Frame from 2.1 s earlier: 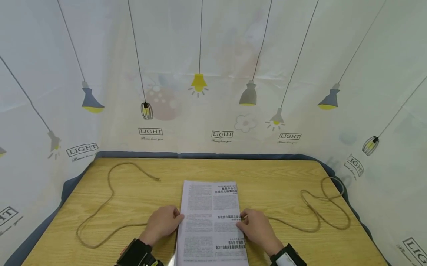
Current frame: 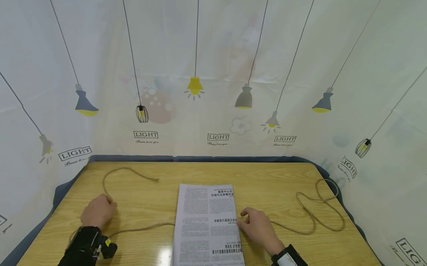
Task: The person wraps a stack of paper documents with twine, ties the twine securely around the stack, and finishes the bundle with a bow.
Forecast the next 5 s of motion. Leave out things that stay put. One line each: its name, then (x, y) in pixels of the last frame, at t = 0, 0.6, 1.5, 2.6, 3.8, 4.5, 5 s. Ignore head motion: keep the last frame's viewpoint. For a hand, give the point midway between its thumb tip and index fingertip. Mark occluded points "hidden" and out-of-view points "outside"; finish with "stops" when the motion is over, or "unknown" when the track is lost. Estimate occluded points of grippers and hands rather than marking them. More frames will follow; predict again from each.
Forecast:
length of brown twine: (160, 225) (160, 225) (160, 228) (154, 209) (161, 209) (209, 193) (205, 200)
left hand: (118, 201) (125, 195) (152, 179) (201, 197) (210, 209) (198, 203) (177, 198)
right hand: (238, 215) (237, 214) (237, 214) (219, 206) (227, 187) (273, 174) (298, 176)

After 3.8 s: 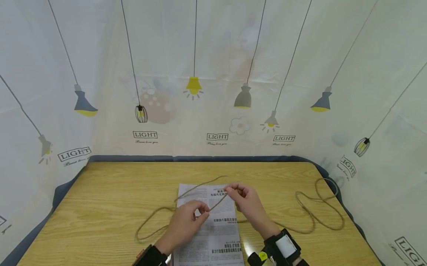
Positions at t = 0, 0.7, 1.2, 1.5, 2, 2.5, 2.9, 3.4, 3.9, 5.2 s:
length of brown twine: (160, 208) (208, 193) (205, 199) (205, 205) stops
left hand: (210, 209) (198, 203) (176, 198) (173, 200) (170, 204) (169, 206) stops
right hand: (226, 186) (272, 174) (297, 175) (309, 176) (324, 171) (317, 174) (301, 177) (293, 184) (272, 200) (307, 208)

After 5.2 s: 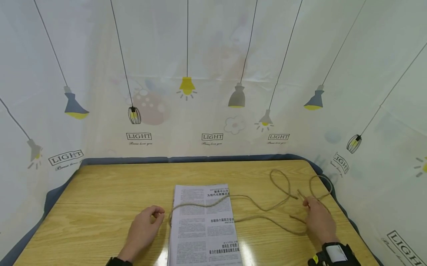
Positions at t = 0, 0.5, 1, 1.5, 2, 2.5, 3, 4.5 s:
length of brown twine: (202, 206) (202, 206) (201, 206) (201, 206) (201, 206) (202, 206) (202, 206) (194, 211)
left hand: (167, 210) (167, 210) (167, 209) (168, 209) (168, 208) (172, 205) (183, 200) (188, 206)
right hand: (303, 205) (294, 210) (295, 214) (285, 192) (270, 175) (237, 176) (213, 189) (197, 210)

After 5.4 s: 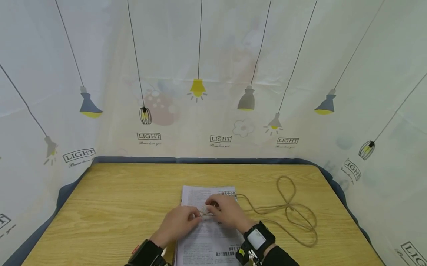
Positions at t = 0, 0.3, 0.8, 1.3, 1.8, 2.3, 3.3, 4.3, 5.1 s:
length of brown twine: (205, 214) (213, 214) (213, 214) (214, 215) (214, 214) (214, 217) (210, 212) (212, 213) (210, 208)
left hand: (202, 215) (200, 215) (200, 216) (192, 220) (190, 222) (183, 222) (125, 224) (189, 215) (120, 224)
right hand: (209, 201) (241, 193) (253, 205) (258, 197) (253, 204) (257, 202) (268, 197) (267, 195) (273, 195)

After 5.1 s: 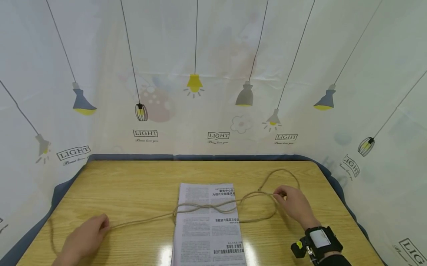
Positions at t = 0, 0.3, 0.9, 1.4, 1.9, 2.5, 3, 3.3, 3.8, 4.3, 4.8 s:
left hand: (117, 223) (150, 210) (196, 209) (198, 211) (190, 212) (186, 212) (157, 211) (138, 212) (174, 208) (181, 214) (158, 205)
right hand: (271, 192) (271, 193) (258, 195) (226, 201) (228, 197) (232, 196) (239, 199) stops

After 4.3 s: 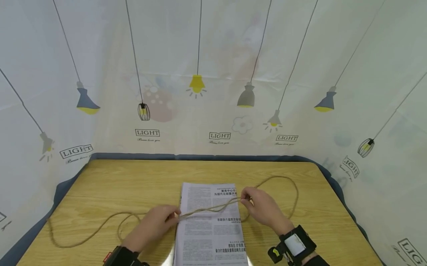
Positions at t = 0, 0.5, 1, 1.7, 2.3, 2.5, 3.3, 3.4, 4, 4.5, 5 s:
length of brown twine: (210, 209) (210, 207) (211, 209) (211, 219) (211, 221) (212, 221) (212, 216) (212, 215) (208, 216) (209, 216) (204, 208)
left hand: (182, 213) (160, 204) (153, 202) (147, 206) (147, 212) (149, 213) (150, 222) (152, 228) outside outside (167, 245)
right hand: (240, 198) (241, 197) (242, 201) (249, 215) (250, 220) (249, 221) (248, 203) (246, 199) (235, 191) (235, 191) (240, 193)

